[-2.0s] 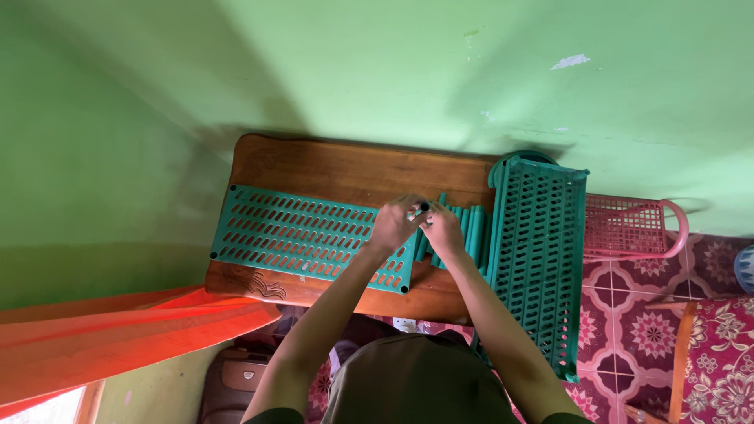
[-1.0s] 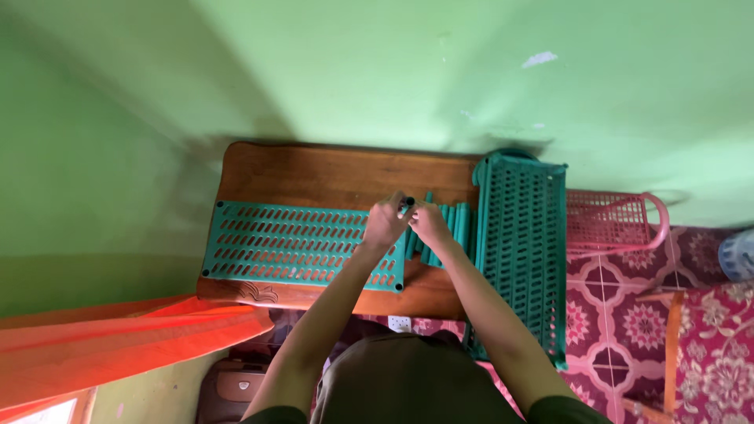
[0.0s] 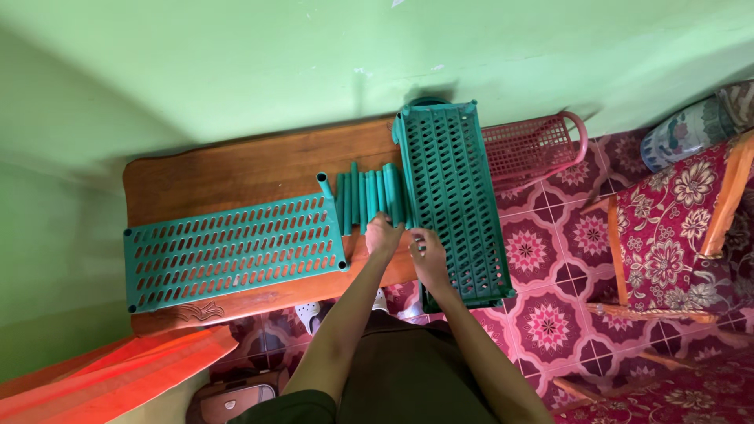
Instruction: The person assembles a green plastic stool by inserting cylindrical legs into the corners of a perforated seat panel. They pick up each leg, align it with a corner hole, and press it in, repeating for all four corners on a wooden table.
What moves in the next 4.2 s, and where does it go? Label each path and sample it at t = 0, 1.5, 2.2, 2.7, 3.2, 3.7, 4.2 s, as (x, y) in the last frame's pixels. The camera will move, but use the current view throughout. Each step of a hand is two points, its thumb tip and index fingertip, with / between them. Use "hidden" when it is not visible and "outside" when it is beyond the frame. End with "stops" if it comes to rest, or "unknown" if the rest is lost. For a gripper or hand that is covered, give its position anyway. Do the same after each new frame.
green plastic tube leg: (382, 194) (236, 282) (98, 232) (82, 224) (98, 237) (109, 236) (104, 234)
left hand: (403, 224)/(388, 221) (259, 295)/(247, 286) (159, 265)/(140, 242) (131, 257)/(101, 229) (133, 240)/(99, 226) (138, 234)/(113, 225) (134, 240)/(111, 235)
right hand: (411, 243)/(413, 231) (224, 287)/(226, 274) (99, 238)/(88, 225) (92, 224)/(77, 214) (87, 235)/(77, 224) (103, 232)/(78, 229) (123, 233)/(120, 223)

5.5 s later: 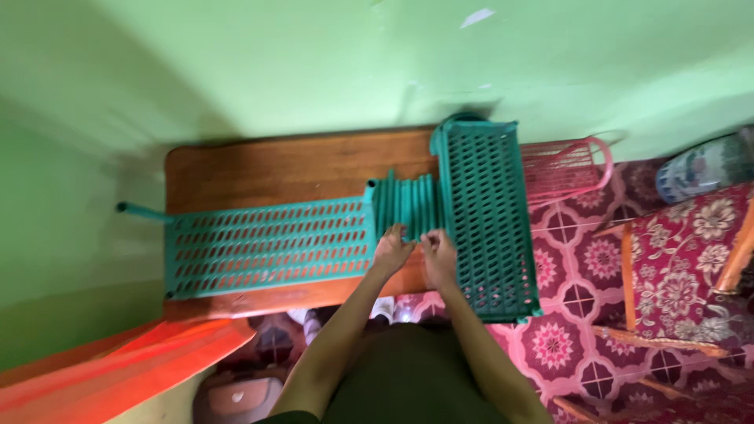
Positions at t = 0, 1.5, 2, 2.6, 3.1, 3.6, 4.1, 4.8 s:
green perforated plastic panel: (271, 247) (271, 247) (267, 240) (266, 227) (271, 216) (264, 219) (283, 226) (273, 226)
green plastic tube leg: (370, 192) (370, 192) (358, 182) (346, 150) (347, 135) (335, 137) (312, 120) (284, 118)
green plastic tube leg: (144, 212) (144, 212) (139, 208) (130, 216) (137, 212) (130, 220) (163, 276) (160, 285)
green plastic tube leg: (401, 212) (385, 252) (379, 251) (388, 259) (382, 249) (355, 244) (359, 227) (329, 262)
left hand: (413, 243)/(403, 230) (334, 273)/(331, 282) (320, 263)/(321, 265) (326, 238)/(329, 234) (291, 242)/(295, 237) (259, 261)/(262, 260) (303, 263)/(298, 259) (268, 293)/(275, 287)
right hand: (422, 239)/(427, 239) (376, 252)/(381, 241) (374, 248)/(372, 232) (378, 253)/(380, 239) (368, 241)/(368, 231) (335, 241)/(335, 231) (342, 222)/(342, 211) (306, 269)/(302, 257)

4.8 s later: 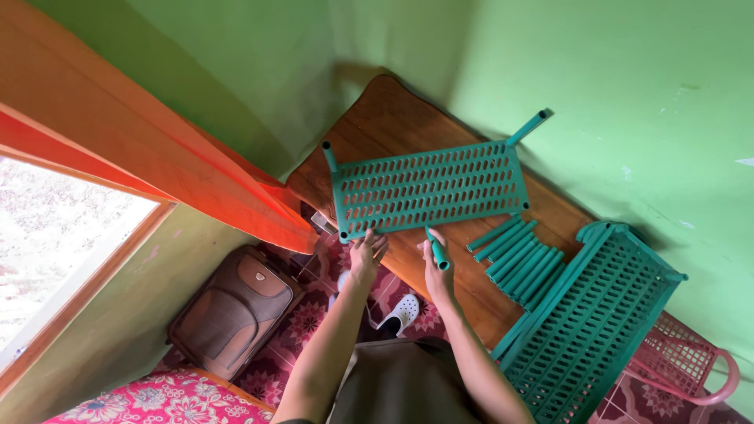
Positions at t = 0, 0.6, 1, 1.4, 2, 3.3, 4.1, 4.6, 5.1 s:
green plastic tube leg: (438, 253) (366, 218) (341, 213) (325, 218) (327, 218) (325, 216) (338, 218) stops
left hand: (369, 230)/(374, 230) (339, 237)/(335, 230) (332, 235)/(333, 221) (334, 234)/(330, 216) (335, 230)/(331, 218) (337, 227)/(330, 215) (396, 250)/(389, 251) (472, 264)/(467, 253) (475, 258)/(470, 251)
right hand: (427, 243)/(430, 231) (357, 221)/(359, 220) (337, 218)/(341, 214) (325, 222)/(334, 211) (321, 222)/(326, 214) (321, 224)/(328, 216) (417, 256)/(423, 256) (486, 293)/(490, 287) (492, 289)/(502, 279)

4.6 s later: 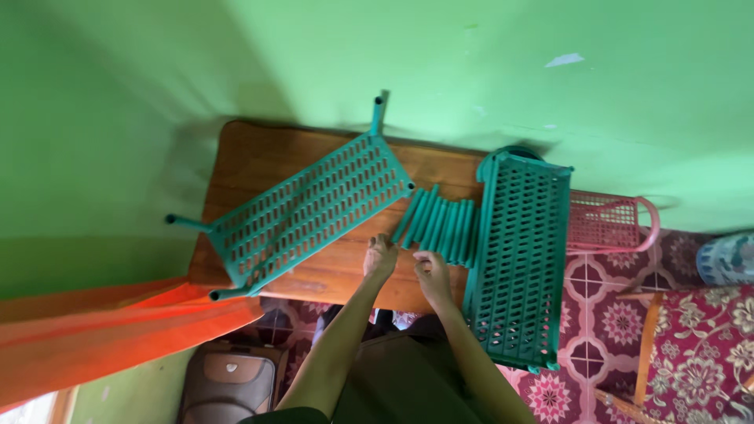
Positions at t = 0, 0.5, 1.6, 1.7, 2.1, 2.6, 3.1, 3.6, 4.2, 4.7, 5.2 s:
green plastic tube leg: (190, 224) (190, 224) (190, 224) (190, 224) (190, 224) (190, 224) (190, 224) (190, 224) (190, 224) (205, 248) (205, 248)
green plastic tube leg: (232, 292) (232, 292) (232, 292) (232, 292) (232, 292) (232, 292) (232, 292) (232, 292) (232, 292) (254, 306) (253, 307)
green plastic tube leg: (408, 216) (401, 219) (413, 176) stops
left hand: (395, 244)/(387, 237) (392, 239)/(384, 236) (421, 176)/(422, 159) (421, 177)/(422, 160) (423, 178)/(423, 164) (425, 177)/(421, 164) (427, 176)/(420, 167) (425, 186)/(426, 175) (416, 187)/(422, 175) (383, 230)/(377, 202) (349, 244)/(365, 209)
right hand: (417, 263)/(417, 256) (420, 256)/(423, 242) (413, 191)/(415, 186) (415, 191)/(416, 186) (417, 188)/(415, 182) (414, 189)/(414, 183) (415, 188)/(417, 180) (413, 190)/(420, 187) (416, 196)/(416, 188) (408, 193)/(415, 187) (410, 188)/(414, 186)

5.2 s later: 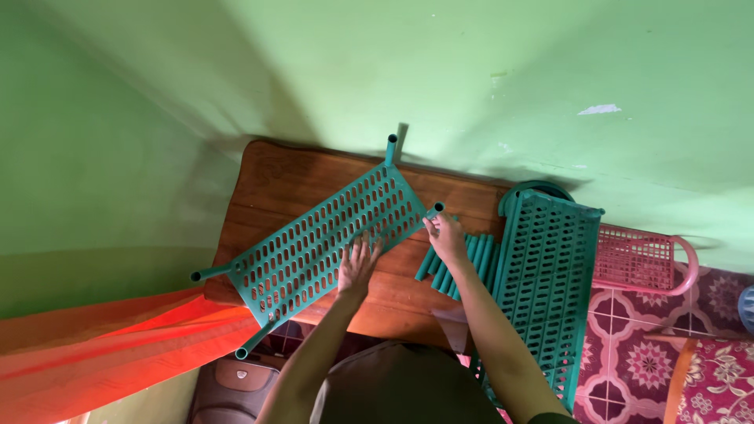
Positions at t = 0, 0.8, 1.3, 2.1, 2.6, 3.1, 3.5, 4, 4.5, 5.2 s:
green perforated plastic panel: (329, 244) (323, 236) (328, 230) (316, 234) stops
green plastic tube leg: (390, 151) (404, 158) (417, 162) (405, 159) stops
green plastic tube leg: (213, 272) (200, 228) (207, 208) (201, 215) stops
green plastic tube leg: (256, 339) (222, 305) (220, 290) (216, 302) stops
green plastic tube leg: (432, 213) (436, 226) (437, 235) (426, 234) stops
green perforated plastic panel: (545, 303) (545, 303) (545, 303) (545, 303) (532, 309) (537, 275) (451, 265) (377, 306) (387, 347) (325, 295)
left hand: (359, 270)/(377, 236) (351, 271)/(366, 236) (355, 265)/(353, 233) (471, 300)/(468, 301) (486, 304)/(484, 301) (489, 304)/(488, 292) (422, 299)/(422, 287) (379, 322)/(381, 316) (372, 361)/(365, 321) (299, 337)/(302, 318)
right hand: (425, 218)/(430, 216) (423, 232)/(429, 230) (423, 239)/(432, 239) (483, 314)/(496, 311) (479, 328)/(485, 325) (483, 351)/(513, 341) (485, 365)/(488, 341) (495, 350)/(443, 351) (426, 367)/(395, 374) (383, 318)/(387, 312)

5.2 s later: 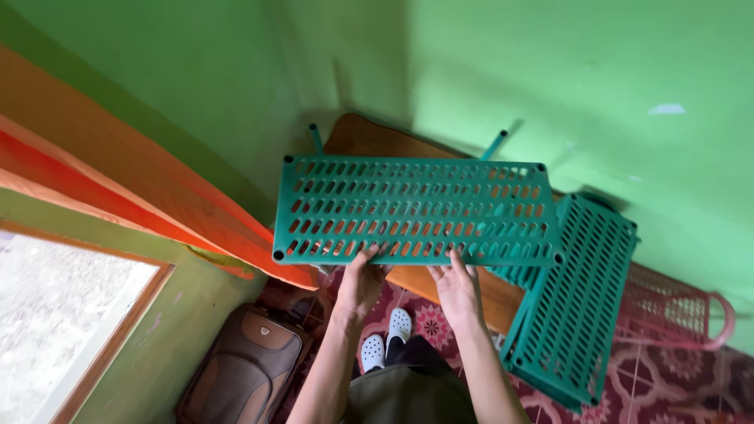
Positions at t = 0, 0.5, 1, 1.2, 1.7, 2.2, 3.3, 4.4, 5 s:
green perforated plastic panel: (416, 210) (417, 159) (414, 146) (401, 134) (384, 138) (380, 139) (383, 146) (376, 141) (388, 153)
left hand: (372, 247)/(375, 237) (277, 207)/(284, 199) (286, 192)/(293, 190) (273, 194)/(281, 194) (265, 191)/(285, 192) (272, 189)/(284, 190) (274, 122)/(282, 124) (277, 119)/(283, 125) (291, 132)/(297, 142)
right hand: (451, 252)/(454, 250) (438, 204)/(439, 196) (425, 184)/(427, 174) (417, 170)/(420, 161) (410, 167)/(414, 158) (411, 173)/(413, 167) (320, 172)/(332, 198) (278, 111)/(287, 117) (286, 121)/(291, 122)

